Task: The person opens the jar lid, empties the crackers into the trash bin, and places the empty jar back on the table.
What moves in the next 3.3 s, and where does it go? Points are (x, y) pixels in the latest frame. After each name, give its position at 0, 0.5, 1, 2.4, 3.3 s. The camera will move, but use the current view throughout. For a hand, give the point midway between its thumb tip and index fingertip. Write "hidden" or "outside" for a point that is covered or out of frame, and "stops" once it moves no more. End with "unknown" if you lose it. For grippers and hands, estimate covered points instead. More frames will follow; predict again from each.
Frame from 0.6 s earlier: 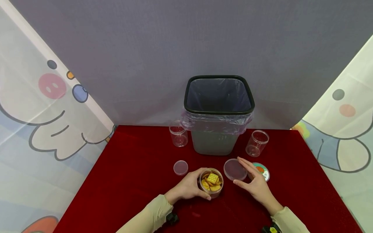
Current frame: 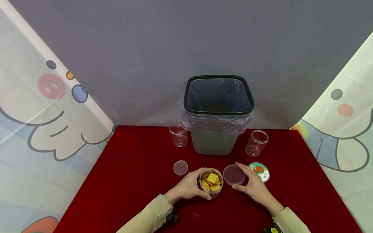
right hand: (235, 177) (236, 177) (238, 174) (260, 124) unknown

